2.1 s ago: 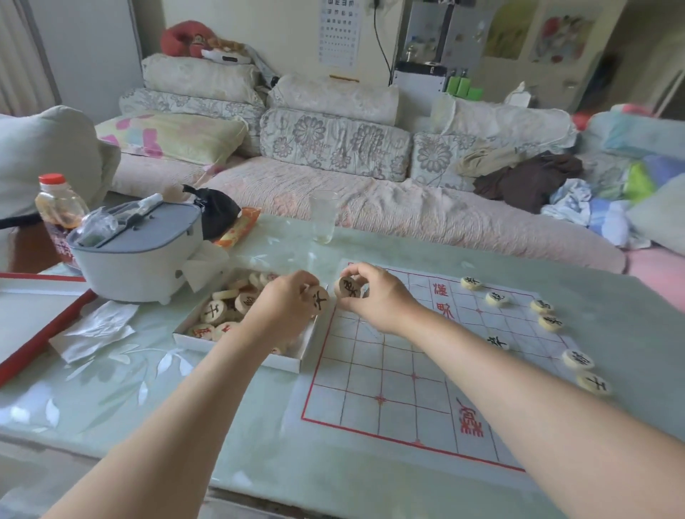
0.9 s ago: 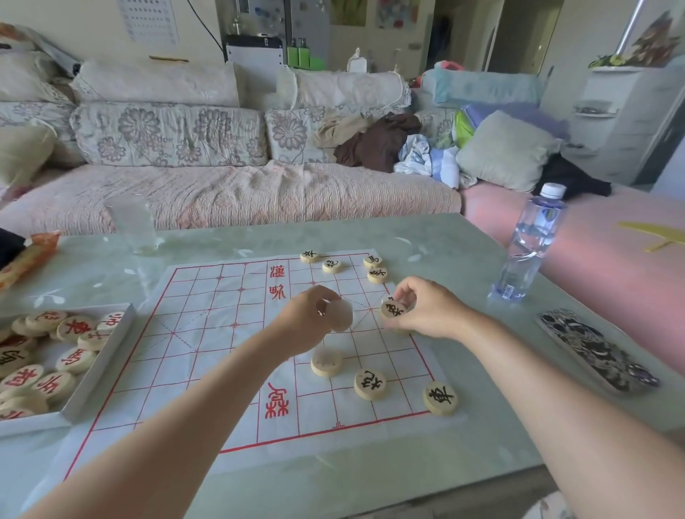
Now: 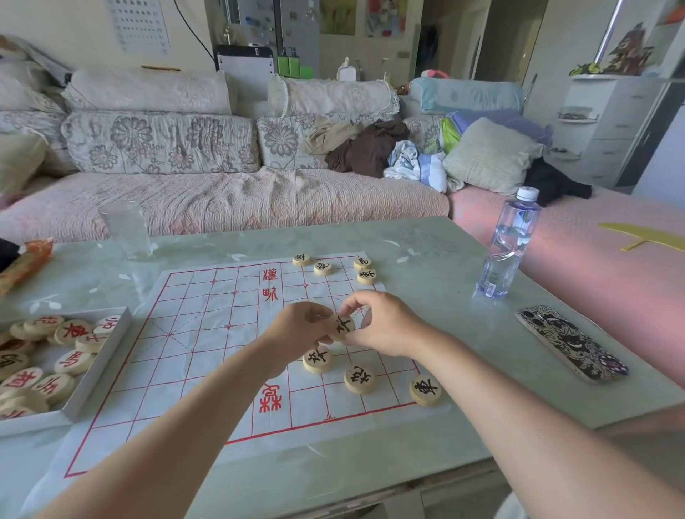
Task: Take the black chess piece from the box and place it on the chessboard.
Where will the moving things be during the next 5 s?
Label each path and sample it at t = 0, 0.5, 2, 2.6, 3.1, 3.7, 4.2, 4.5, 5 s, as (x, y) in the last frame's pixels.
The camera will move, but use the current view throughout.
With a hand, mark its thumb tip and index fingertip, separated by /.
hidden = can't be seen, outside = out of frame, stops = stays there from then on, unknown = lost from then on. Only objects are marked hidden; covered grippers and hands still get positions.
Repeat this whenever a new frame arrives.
black soldier (卒) chess piece: (342, 325) (330, 288) (306, 283) stops
black horse (馬) chess piece: hidden hidden hidden hidden outside outside outside (62, 329) (227, 340)
black soldier (卒) chess piece: hidden hidden hidden hidden hidden outside (5, 345) (118, 318) (268, 329)
left hand: (334, 322)/(333, 318) (296, 307)/(307, 297) (51, 336)/(72, 319) outside outside outside outside (45, 333)/(57, 311) (213, 337)/(233, 331)
right hand: (336, 338)/(342, 319) (320, 293)/(328, 285) (100, 320)/(97, 314) (4, 376)/(15, 341) outside outside outside/(1, 333) (106, 338)/(113, 306) (266, 338)/(260, 315)

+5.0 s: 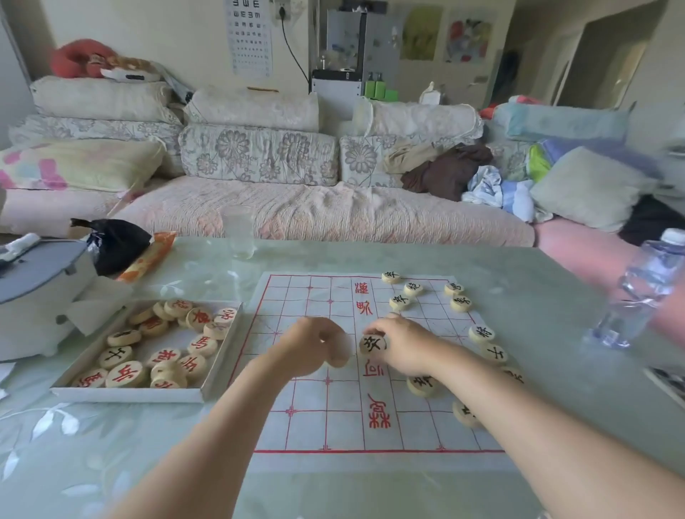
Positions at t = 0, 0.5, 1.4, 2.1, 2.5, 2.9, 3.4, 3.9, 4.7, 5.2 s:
black horse (馬) chess piece: (337, 348) (344, 353) (373, 363) (444, 345) (491, 357) (522, 402) (516, 405) hidden hidden hidden
black soldier (卒) chess piece: (372, 344) (370, 346) (438, 433) (440, 442) stops
left hand: (325, 343)/(344, 340) (352, 368)/(357, 339) (385, 385)/(382, 350) (462, 360)/(455, 332) (500, 354)/(483, 344) (488, 414)/(486, 403) (491, 419)/(487, 404) (397, 345)/(395, 332) (100, 349)/(119, 327) (72, 340)/(89, 315)
right hand: (372, 352)/(364, 328) (371, 350)/(360, 331) (451, 456)/(427, 417) (461, 353)/(464, 345) (494, 375)/(499, 351) (527, 416)/(539, 400) (535, 418)/(538, 413) (409, 349)/(406, 346) (162, 333)/(152, 320) (106, 339)/(135, 324)

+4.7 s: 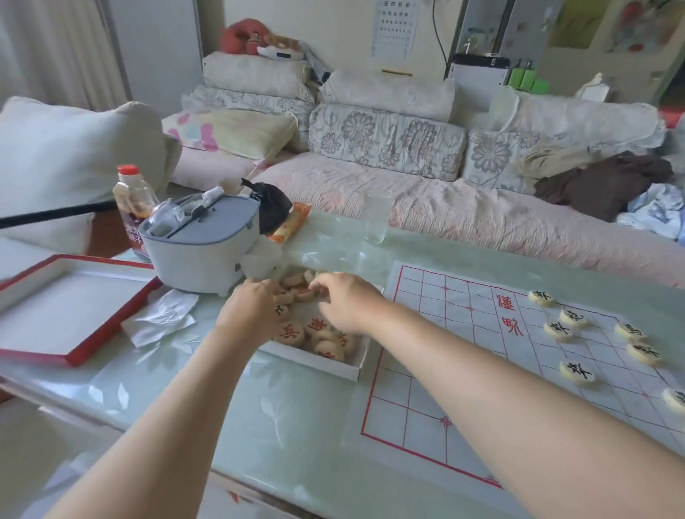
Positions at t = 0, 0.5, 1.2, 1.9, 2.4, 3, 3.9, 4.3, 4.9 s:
black chariot (車) chess piece: hidden hidden (267, 292) (264, 293) (279, 285) (457, 326) (592, 378) (606, 343) (619, 350)
black advisor (士) chess piece: (280, 311) (280, 311) (280, 311) (280, 311) (299, 294) (508, 338) (627, 398) outside (663, 374)
left hand: (267, 303)/(280, 286) (246, 289)/(259, 270) (254, 281)/(264, 269) (252, 284)/(259, 269) (266, 282)/(277, 262) (452, 315)/(467, 308) (602, 368)/(604, 356) (616, 340)/(615, 328) (626, 348)/(617, 336)
right hand: (322, 302)/(310, 287) (268, 294)/(286, 286) (285, 305)/(281, 277) (280, 311)/(285, 296) (305, 300)/(303, 288) (508, 325)/(504, 324) (626, 399)/(628, 385) (680, 353)/outside (672, 355)/(657, 343)

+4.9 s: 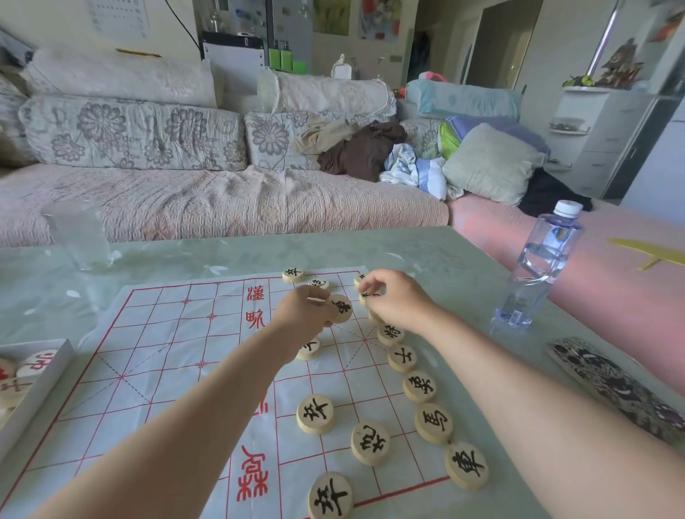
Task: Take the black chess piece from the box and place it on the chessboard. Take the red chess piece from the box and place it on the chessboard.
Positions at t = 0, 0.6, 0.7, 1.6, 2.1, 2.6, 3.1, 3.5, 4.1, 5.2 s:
black chariot (車) chess piece: (339, 308) (345, 280) (356, 269) stops
left hand: (334, 307)/(331, 297) (303, 280)/(310, 273) (301, 284)/(310, 271) (309, 288)/(315, 276) (184, 321)/(191, 306) outside outside outside outside outside
right hand: (370, 299)/(359, 292) (331, 283)/(342, 280) (345, 268)/(356, 268) (342, 261)/(336, 265) (219, 284)/(217, 292) outside outside outside outside outside

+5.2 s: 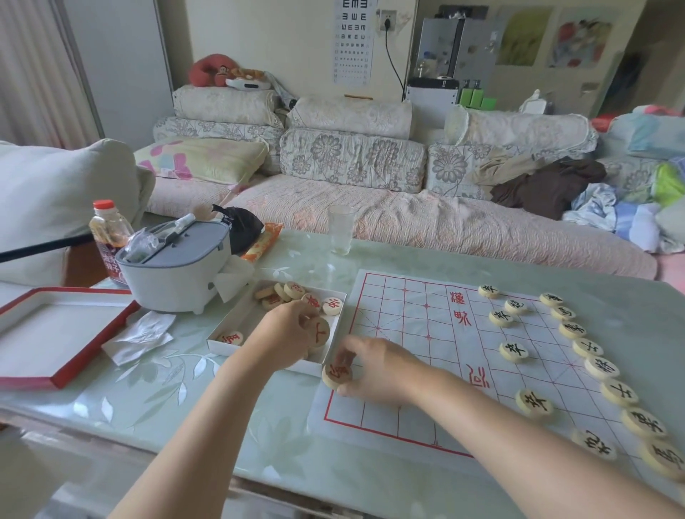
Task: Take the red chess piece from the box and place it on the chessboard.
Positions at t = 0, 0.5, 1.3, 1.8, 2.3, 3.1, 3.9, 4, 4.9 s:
red advisor (士) chess piece: (317, 332) (339, 335) (349, 338) hidden hidden (349, 340) stops
red soldier (兵) chess piece: hidden hidden hidden hidden (305, 351) (315, 332) (441, 354) (441, 351) (430, 335)
red soldier (兵) chess piece: hidden hidden hidden hidden (303, 308) (287, 317) (386, 330) (389, 329) (406, 328)
left hand: (311, 321)/(318, 310) (338, 327)/(336, 324) (320, 337)/(327, 316) (270, 322)/(288, 314) (285, 308)/(291, 297) (282, 309)/(292, 301) (381, 319)/(388, 310) (384, 321)/(393, 310) (404, 326)/(405, 322)
right hand: (339, 387)/(336, 363) (343, 352)/(348, 329) (341, 337)/(351, 333) (308, 342)/(296, 322) (299, 322)/(286, 291) (312, 325)/(313, 312) (436, 343)/(441, 341) (434, 351)/(439, 338) (430, 330)/(422, 318)

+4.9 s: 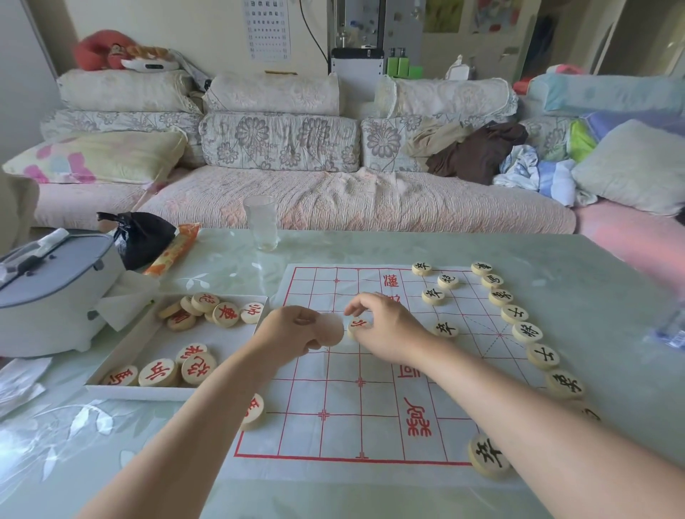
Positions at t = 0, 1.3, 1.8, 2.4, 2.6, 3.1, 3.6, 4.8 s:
red soldier (兵) chess piece: (329, 329) hidden hidden hidden hidden hidden (359, 381) (359, 381)
red elephant (相) chess piece: (193, 353) (193, 353) (193, 353) (193, 353) (191, 352) (233, 306) (287, 286) (281, 289)
red cannon (炮) chess piece: (198, 368) (198, 368) (198, 368) (173, 334) (160, 336) (195, 331) (246, 307) (324, 290)
left hand: (323, 327)/(325, 322) (221, 340)/(234, 320) (162, 351)/(185, 336) (157, 334)/(162, 332) (135, 333)/(145, 319) (173, 331)/(185, 318) (233, 303)/(237, 298) (270, 343)/(270, 324)
right hand: (353, 326)/(345, 314) (285, 366)/(281, 362) (179, 371)/(199, 341) (202, 351)/(190, 326) (189, 361)/(178, 341) (226, 312)/(233, 304) (277, 288)/(285, 286) (311, 297)/(320, 287)

